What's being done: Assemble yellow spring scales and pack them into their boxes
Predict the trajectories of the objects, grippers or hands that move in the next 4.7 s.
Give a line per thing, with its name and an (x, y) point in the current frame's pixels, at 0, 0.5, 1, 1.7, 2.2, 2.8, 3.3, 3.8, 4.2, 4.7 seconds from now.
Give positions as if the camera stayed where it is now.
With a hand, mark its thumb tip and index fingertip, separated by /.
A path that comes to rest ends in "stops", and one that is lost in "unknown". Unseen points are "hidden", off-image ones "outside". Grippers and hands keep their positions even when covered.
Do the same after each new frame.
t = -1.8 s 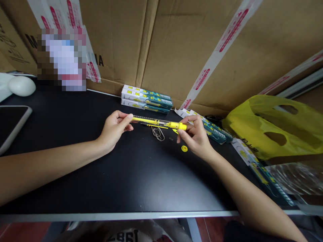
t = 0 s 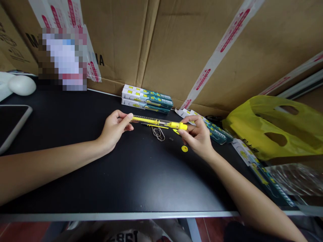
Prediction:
yellow spring scale: (157, 122) (156, 123) (156, 123) (157, 122) (159, 123) (166, 137) (156, 151) (150, 140) stops
left hand: (135, 114)/(128, 119) (134, 115)/(128, 119) (134, 114)/(128, 119) (135, 115)/(130, 115) (137, 116)/(136, 116) (154, 156)/(160, 141) (158, 159)/(162, 139) (155, 142)/(153, 128) (156, 138)/(152, 128) (156, 139)/(152, 129)
right hand: (178, 130)/(183, 124) (178, 131)/(181, 126) (178, 131)/(183, 126) (179, 130)/(183, 125) (181, 129)/(186, 123) (184, 125)/(183, 109) (169, 137)/(167, 117) (163, 140)/(158, 137) (161, 139)/(160, 139) (161, 137)/(162, 139)

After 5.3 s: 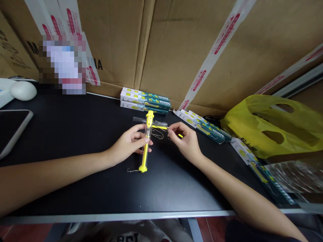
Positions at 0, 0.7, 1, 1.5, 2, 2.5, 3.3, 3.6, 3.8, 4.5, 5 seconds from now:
yellow spring scale: (147, 141) (141, 154) (138, 156) (135, 165) (135, 167) (134, 161) stops
metal wire hanging loop: (161, 128) (165, 133) (165, 136) (168, 146) (166, 147) (162, 136) (161, 136) (160, 135) (161, 134) (161, 130) (163, 135)
left hand: (152, 139)/(149, 129) (153, 140)/(149, 142) (154, 143)/(151, 143) (157, 145)/(148, 151) (158, 145)/(149, 151) (155, 137)/(151, 147) (154, 136)/(153, 150) (151, 136)/(152, 155) (150, 136)/(151, 152) (151, 135)/(150, 152) (150, 141)/(152, 151)
right hand: (169, 131)/(169, 132) (174, 136)/(177, 139) (173, 138)/(176, 141) (163, 146)/(168, 151) (159, 146)/(163, 151) (158, 143)/(160, 145) (154, 143)/(161, 145) (155, 144)/(162, 145) (155, 144)/(162, 145) (157, 142)/(162, 146) (162, 142)/(165, 139)

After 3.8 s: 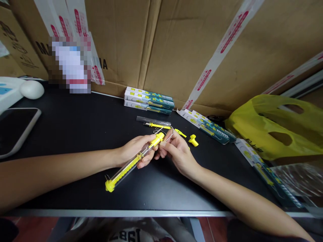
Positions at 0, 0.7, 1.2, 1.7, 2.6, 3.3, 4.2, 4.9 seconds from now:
yellow spring scale: (138, 159) (139, 159) (140, 158) (146, 157) (168, 135) (180, 130) (183, 127) (186, 125)
metal wire hanging loop: (168, 132) (168, 129) (169, 134) (163, 143) (177, 130) (190, 124) (194, 121) (198, 119)
left hand: (155, 135)/(155, 151) (156, 134)/(155, 151) (155, 140)/(156, 149) (161, 140)/(157, 143) (166, 148)/(160, 144) (162, 158)/(166, 141) (162, 162)/(166, 144) (162, 162)/(164, 142)
right hand: (160, 142)/(166, 144) (162, 141)/(167, 145) (167, 141)/(169, 138) (166, 143)/(165, 137) (180, 123)/(174, 119) (195, 114)/(188, 113) (200, 110)/(192, 109) (203, 109)/(195, 108)

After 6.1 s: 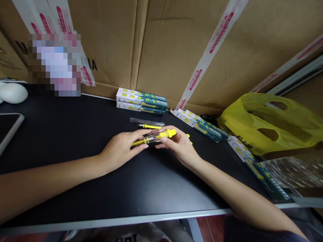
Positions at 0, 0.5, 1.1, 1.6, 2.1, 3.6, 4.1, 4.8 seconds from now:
yellow spring scale: (149, 139) (144, 139) (139, 133) (137, 132) (129, 130) (134, 142) (131, 149) (130, 158)
metal wire hanging loop: (157, 139) (154, 141) hidden hidden hidden (140, 143) (145, 151) (152, 144)
white and teal product box: (196, 126) (196, 126) (197, 125) (197, 122) (181, 142) (191, 153) (190, 158) (189, 161)
left hand: (146, 145)/(150, 131) (143, 144)/(149, 133) (137, 136)/(146, 123) (135, 135)/(140, 126) (139, 134)/(134, 128) (144, 146)/(144, 137) (134, 150)/(144, 137) (143, 163)/(159, 140)
right hand: (162, 138)/(160, 130) (180, 120)/(181, 112) (187, 121)/(192, 117) (183, 120)/(185, 111) (168, 144)/(165, 133) (163, 146)/(165, 136) (158, 156)/(157, 146) (154, 160)/(153, 155)

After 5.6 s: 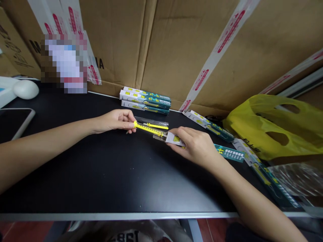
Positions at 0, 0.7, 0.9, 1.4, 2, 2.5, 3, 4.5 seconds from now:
yellow spring scale: (157, 133) (152, 143) (151, 146) (153, 148) (154, 148) (150, 143) (152, 145) hidden
white and teal product box: (204, 147) (191, 158) (188, 161) (189, 161) (189, 162) (186, 159) stops
left hand: (137, 126)/(134, 124) (150, 146)/(147, 142) (151, 149)/(149, 146) (152, 148)/(149, 147) (156, 150)/(149, 155) (152, 147)/(149, 147) (153, 151)/(151, 148) (147, 144)/(150, 146)
right hand: (170, 143)/(170, 135) (159, 154)/(159, 145) (157, 157)/(157, 147) (158, 157)/(156, 143) (154, 161)/(152, 143) (159, 155)/(157, 138) (164, 156)/(160, 145) (162, 154)/(158, 141)

